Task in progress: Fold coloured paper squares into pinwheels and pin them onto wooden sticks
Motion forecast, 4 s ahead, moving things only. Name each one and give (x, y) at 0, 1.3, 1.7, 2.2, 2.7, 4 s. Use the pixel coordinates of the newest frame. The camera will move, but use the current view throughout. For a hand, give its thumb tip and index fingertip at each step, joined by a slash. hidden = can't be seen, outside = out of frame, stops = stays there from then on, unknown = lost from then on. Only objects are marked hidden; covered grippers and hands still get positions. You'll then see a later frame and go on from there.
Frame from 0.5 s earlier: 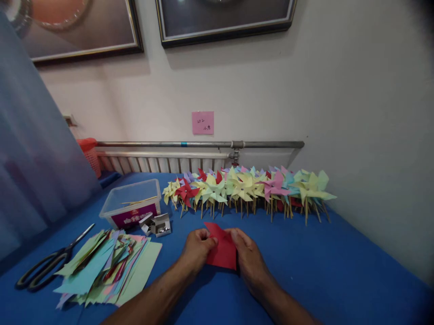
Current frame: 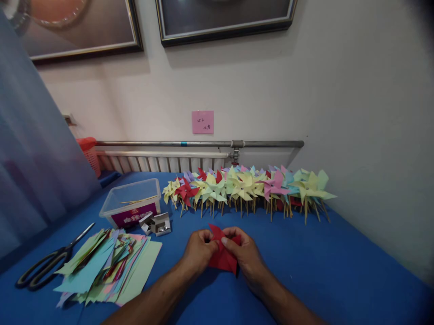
red paper square: (222, 250) (224, 246) (224, 246) (224, 247) (223, 246) (217, 243)
left hand: (219, 242)/(213, 244) (225, 235)/(214, 242) (224, 237)/(215, 243) (224, 239)/(215, 241) (225, 241)/(214, 241) (218, 238)/(215, 237)

